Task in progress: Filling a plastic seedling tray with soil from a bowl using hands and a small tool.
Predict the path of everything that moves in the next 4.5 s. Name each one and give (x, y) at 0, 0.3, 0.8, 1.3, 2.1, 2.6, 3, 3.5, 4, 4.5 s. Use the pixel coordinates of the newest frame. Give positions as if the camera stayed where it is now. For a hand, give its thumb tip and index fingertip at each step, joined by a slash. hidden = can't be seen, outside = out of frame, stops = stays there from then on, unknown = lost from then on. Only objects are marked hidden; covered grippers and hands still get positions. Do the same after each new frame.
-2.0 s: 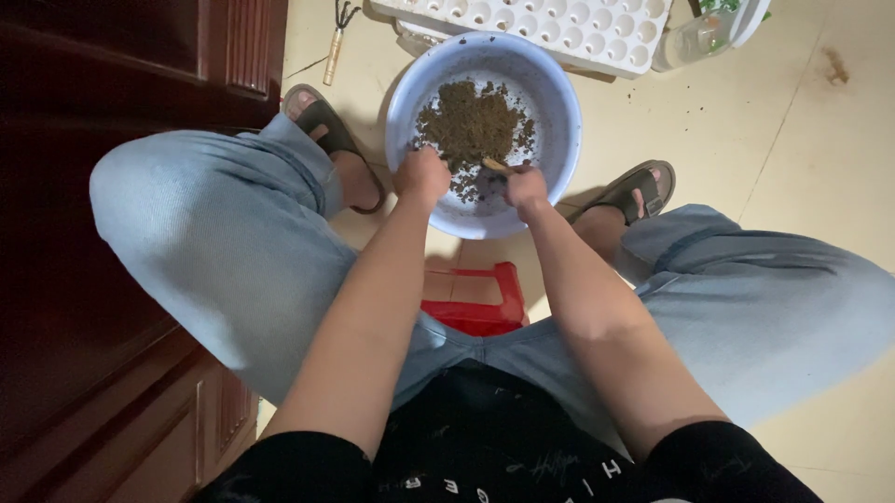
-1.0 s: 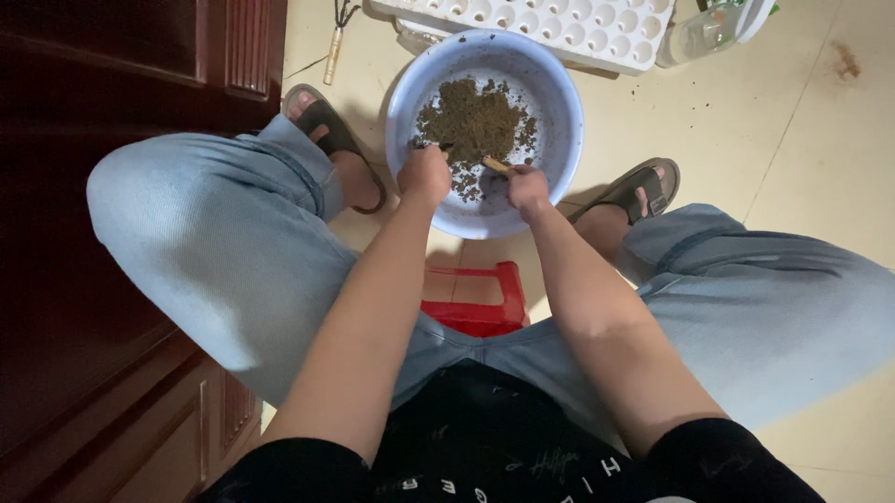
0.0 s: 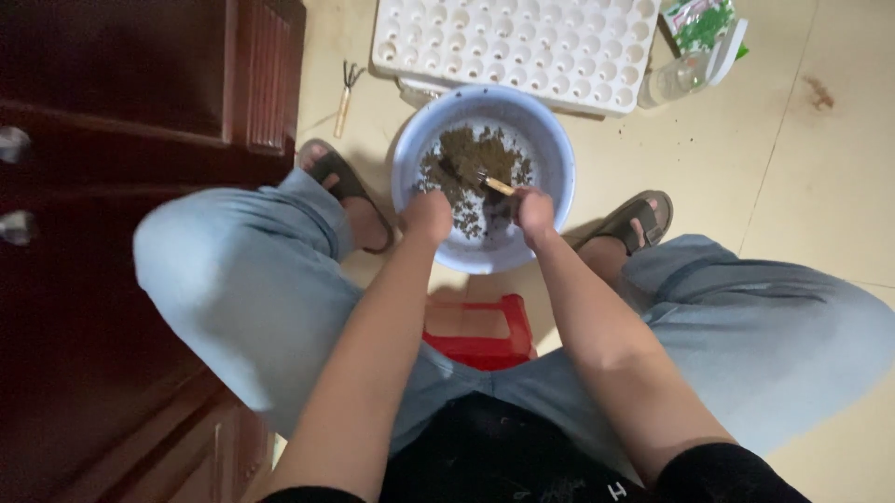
small wooden-handled trowel: (491, 182) (526, 109) outside outside outside outside outside outside stops
left hand: (442, 212)/(441, 223) (459, 182)/(455, 200) (526, 191)/(521, 212) (519, 164)/(518, 185) (501, 167)/(511, 182) (500, 151)/(509, 167) (499, 141)/(507, 168) (495, 145)/(510, 166) (496, 139)/(506, 163) (497, 137)/(509, 162)
right hand: (519, 194)/(509, 203) (560, 127)/(550, 136) outside outside outside outside outside outside outside outside

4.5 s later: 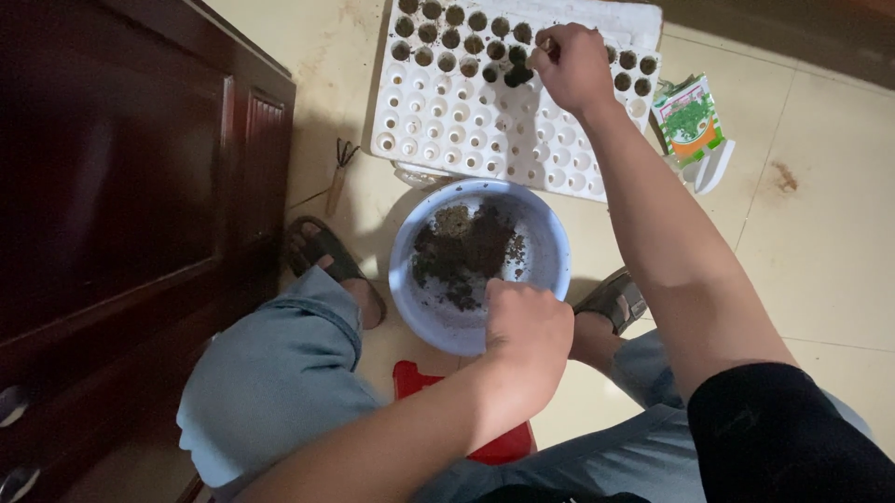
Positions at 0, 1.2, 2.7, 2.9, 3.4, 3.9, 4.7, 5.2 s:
small wooden-handled trowel: (530, 64) (582, 94) (515, 300) (508, 298) (498, 301) (475, 309) (474, 304) (536, 257)
small wooden-handled trowel: hidden hidden (445, 309) (454, 306) (448, 302) (437, 287) hidden hidden
left hand: (527, 319)/(537, 339) (535, 339)/(542, 350) (441, 324)/(436, 311) (448, 326)/(443, 304) (451, 317)/(441, 303) (436, 299)/(433, 295) (449, 313)/(449, 330) (447, 311)/(443, 319)
right hand: (536, 56)/(537, 62) (615, 103)/(605, 111) (525, 322)/(521, 324) (518, 322)/(517, 315) (512, 321)/(509, 309) (492, 338)/(495, 336) (488, 329)/(493, 332) (545, 272)/(545, 270)

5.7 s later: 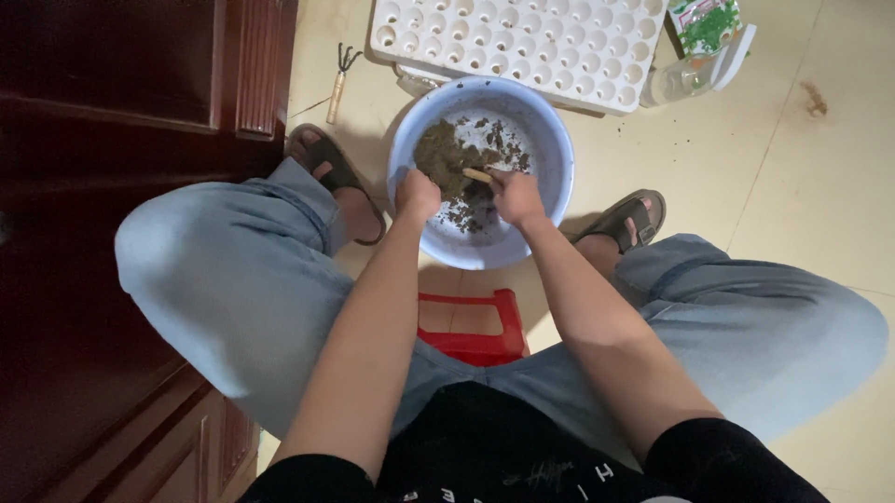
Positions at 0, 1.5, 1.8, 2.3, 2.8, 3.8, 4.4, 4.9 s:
small wooden-handled trowel: (468, 172) (476, 172) (482, 179) (474, 221) (471, 177) (493, 166) (481, 214) (493, 160)
left hand: (428, 182)/(428, 192) (438, 184)/(437, 193) (439, 184)/(435, 192) (426, 199)/(420, 204) (427, 196)/(425, 201) (439, 191)/(436, 198) (435, 186)/(437, 202) (443, 189)/(442, 203)
right hand: (494, 179)/(492, 179) (503, 175)/(499, 191) (497, 184)/(498, 189) (494, 224)/(494, 229) (497, 196)/(491, 200) (509, 181)/(509, 187) (500, 223)/(507, 228) (519, 187)/(520, 200)

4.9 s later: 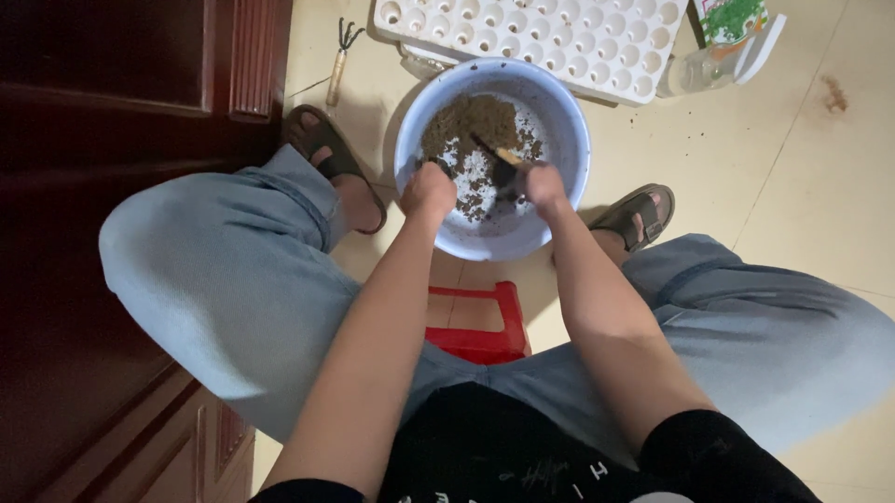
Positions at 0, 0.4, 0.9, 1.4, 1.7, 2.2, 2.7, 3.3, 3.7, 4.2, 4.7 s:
small wooden-handled trowel: (499, 152) (502, 149) (506, 128) (539, 131) (530, 124) (505, 142) (544, 186) (519, 182) (524, 162) (513, 168) (513, 171)
small wooden-handled trowel: (443, 166) (442, 164) (436, 160) (437, 157) (438, 156) (439, 153) (436, 161) (450, 174) (452, 170) (459, 177) (465, 177)
left hand: (448, 186)/(446, 200) (450, 185)/(447, 197) (446, 182)/(443, 192) (434, 168)/(432, 171) (421, 162)/(411, 164) (437, 156)/(435, 152) (435, 173)/(431, 174) (448, 177)/(447, 171) (448, 174)/(446, 170) (456, 181)/(453, 173) (459, 174)/(461, 168)
right hand: (525, 182)/(525, 195) (514, 165)/(516, 171) (519, 142)/(520, 157) (554, 141)/(562, 149) (544, 130)/(544, 136) (520, 147)/(519, 145) (558, 185)/(566, 192) (538, 186)/(536, 197) (531, 167)/(539, 176) (530, 178)/(530, 175) (532, 179)/(529, 177)

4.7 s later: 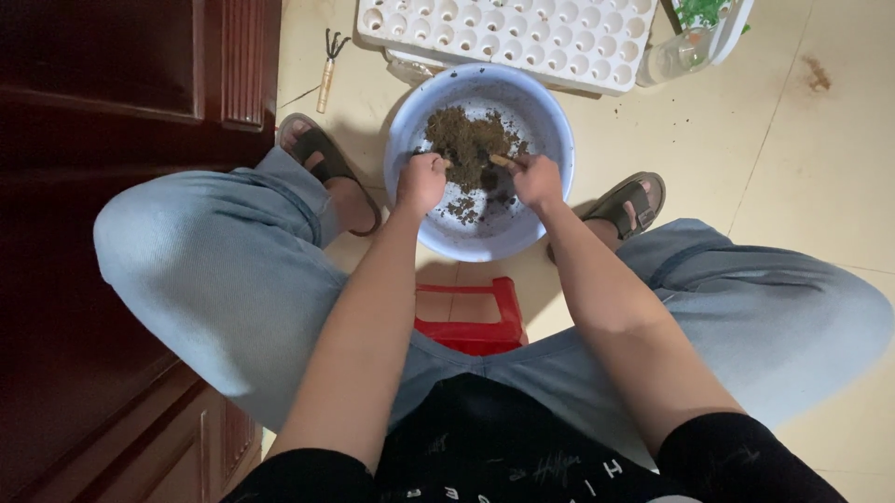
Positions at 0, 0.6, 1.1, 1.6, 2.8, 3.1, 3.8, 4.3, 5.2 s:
small wooden-handled trowel: (495, 159) (496, 161) (503, 158) (494, 146) (497, 156) (499, 153) (523, 102) outside outside
small wooden-handled trowel: (445, 163) (450, 156) (441, 145) (446, 146) (455, 148) (460, 134) hidden hidden hidden
left hand: (438, 160)/(440, 156) (455, 155)/(457, 149) (448, 143)/(450, 141) (448, 144)/(450, 141) (462, 143)/(468, 140) (462, 133)/(469, 132) (457, 80)/(444, 107) (491, 91)/(475, 118) (464, 84)/(468, 114)
right hand: (513, 166)/(511, 165) (520, 169)/(513, 169) (523, 165)/(522, 167) (504, 157)/(505, 154) (519, 168)/(517, 175) (521, 166)/(519, 172) (550, 117)/(549, 125) outside/(598, 7) outside

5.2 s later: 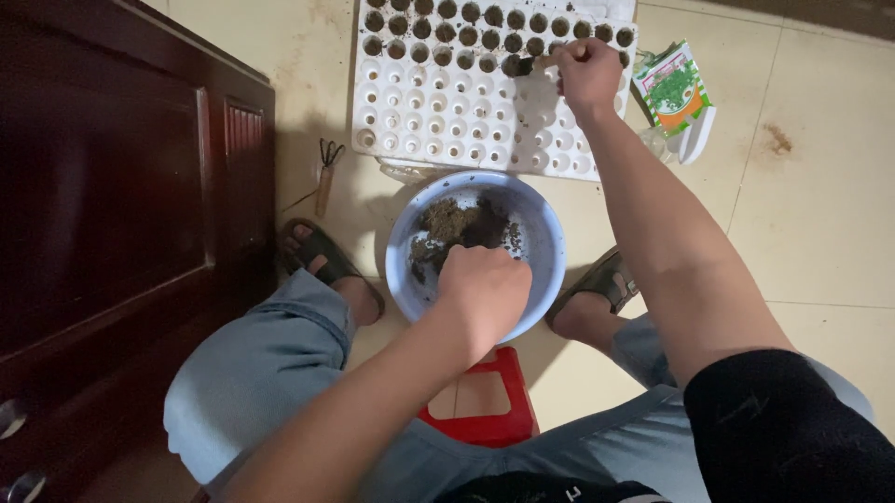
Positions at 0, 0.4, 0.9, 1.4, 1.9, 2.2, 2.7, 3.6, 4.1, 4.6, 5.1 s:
small wooden-handled trowel: (543, 61) (547, 48) (532, 48) (532, 46) (527, 49) (523, 50) (523, 49) (551, 233) (511, 295) (475, 292) (465, 315)
left hand: (493, 286)/(498, 310) (492, 294)/(502, 313) (492, 294)/(501, 314) (488, 297)/(498, 319) (488, 294)/(495, 320) (490, 298)/(498, 320) (492, 296)/(500, 319) (478, 289)/(473, 296) (429, 297)/(423, 296) (413, 294)/(415, 293) (419, 284)/(424, 285)
right hand: (561, 52)/(562, 62) (563, 28)/(565, 38) (546, 38)/(538, 34) (554, 40)/(544, 40) (537, 41)/(530, 35) (537, 44)/(531, 54) (534, 44)/(531, 47) (598, 230)/(583, 234) (531, 289)/(525, 289) (486, 303)/(487, 289) (478, 324)/(473, 310)

